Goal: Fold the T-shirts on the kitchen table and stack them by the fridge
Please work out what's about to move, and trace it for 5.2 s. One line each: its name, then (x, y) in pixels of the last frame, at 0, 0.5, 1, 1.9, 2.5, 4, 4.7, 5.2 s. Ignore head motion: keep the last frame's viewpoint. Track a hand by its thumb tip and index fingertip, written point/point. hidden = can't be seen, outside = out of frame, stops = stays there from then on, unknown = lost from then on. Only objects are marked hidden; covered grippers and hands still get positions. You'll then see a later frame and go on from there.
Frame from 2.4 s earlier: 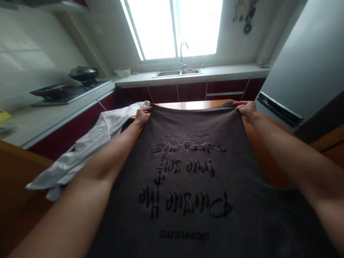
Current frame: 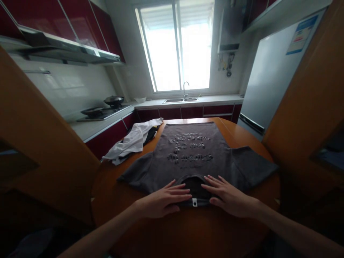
left hand: (180, 206)/(193, 194) (180, 165)/(182, 159) (133, 167)/(132, 168) (127, 162)/(125, 163) (133, 167)/(133, 167) (122, 161)/(120, 156) (161, 156)/(158, 149) (170, 163)/(170, 155)
right hand: (209, 198)/(200, 183) (192, 159)/(193, 152) (193, 163)/(194, 157) stops

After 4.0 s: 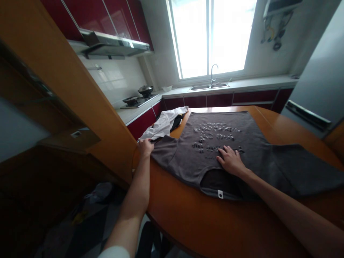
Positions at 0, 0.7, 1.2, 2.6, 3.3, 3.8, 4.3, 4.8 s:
left hand: (152, 143)/(151, 138) (185, 143)/(183, 136) (194, 151)/(194, 143) (201, 193)/(202, 187) (194, 190)/(197, 190) (194, 193)/(197, 194) (208, 159)/(213, 153) (209, 169)/(212, 157)

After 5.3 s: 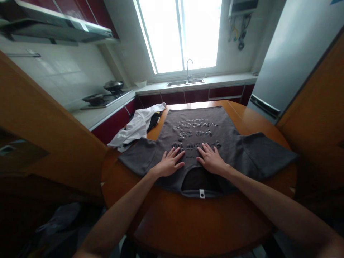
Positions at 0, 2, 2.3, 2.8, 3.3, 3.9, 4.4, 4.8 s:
left hand: (184, 163)/(185, 152) (129, 145)/(127, 141) (155, 141)/(153, 133) (143, 139)/(146, 136) (155, 144)/(158, 143) (152, 143)/(156, 141) (157, 144)/(161, 143) (165, 147)/(168, 141)
right hand: (197, 157)/(198, 148) (197, 152)/(196, 147) (196, 151)/(194, 148) (196, 156)/(192, 154) (185, 163)/(180, 162) (184, 157)/(180, 159) (176, 140)/(178, 139) (176, 134)/(176, 132)

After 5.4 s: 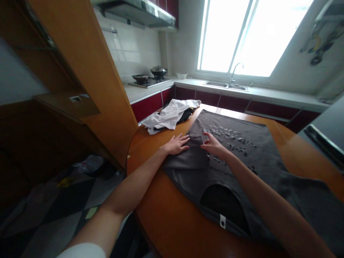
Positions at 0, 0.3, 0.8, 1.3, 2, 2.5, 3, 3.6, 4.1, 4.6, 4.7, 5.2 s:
left hand: (189, 147)/(191, 139) (185, 137)/(187, 132) (186, 141)/(188, 136) (186, 139)/(191, 137) (190, 146)/(193, 139) (191, 145)/(193, 137) (183, 139)/(183, 137) (193, 148)/(194, 140) stops
right hand: (200, 147)/(202, 134) (200, 153)/(204, 139) (203, 155)/(202, 143) (201, 140)/(201, 139) (198, 144)/(197, 138) (199, 146)/(199, 139) (215, 140)/(214, 133) (200, 147)/(197, 141) (197, 149)/(196, 140) (194, 152)/(193, 143) (194, 152)/(193, 144) (179, 178)/(174, 172)

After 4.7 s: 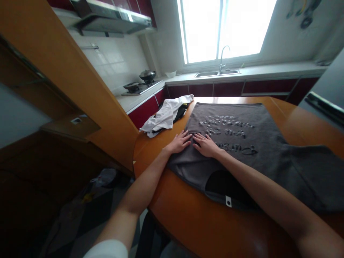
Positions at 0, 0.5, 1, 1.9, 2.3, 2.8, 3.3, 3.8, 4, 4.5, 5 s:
dark gray T-shirt with black lettering: (228, 138) (228, 137) (228, 137) (233, 132) (227, 131) (227, 131) (248, 134) (229, 132) (230, 132) (230, 133) (227, 133)
left hand: (191, 142)/(193, 134) (190, 142)/(192, 135) (190, 142)/(192, 135) (189, 135)/(191, 127) (218, 163)/(225, 157) (218, 161)/(223, 155) (217, 160)/(222, 155) (217, 159)/(222, 156) (214, 154)/(219, 151) (200, 138)/(203, 137) (205, 143)/(207, 142)
right hand: (193, 145)/(191, 138) (182, 172)/(176, 167) (177, 177)/(172, 166) (269, 147)/(261, 139) outside outside (297, 173)/(280, 153) (293, 124)/(284, 122) (275, 133)/(266, 131) (267, 138)/(262, 132) (268, 138)/(265, 140)

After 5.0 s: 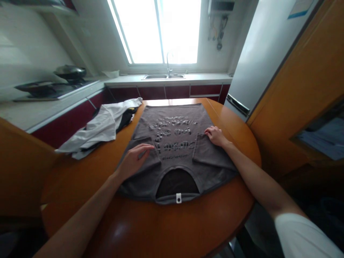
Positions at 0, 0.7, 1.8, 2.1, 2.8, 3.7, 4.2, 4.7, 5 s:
left hand: (151, 151)/(155, 149) (153, 152)/(157, 150) (154, 154)/(158, 151) (156, 154)/(160, 152) (151, 151)/(155, 148) (146, 149)/(150, 147) (152, 151)/(156, 144) (162, 160)/(163, 149) (147, 146)/(147, 140)
right hand: (206, 133)/(204, 134) (204, 130)/(202, 130) (212, 130)/(208, 124) (207, 151)/(204, 140) (201, 129)/(200, 120) (194, 155)/(196, 157) (197, 142)/(197, 134) (190, 150)/(193, 141) (198, 139)/(204, 132)

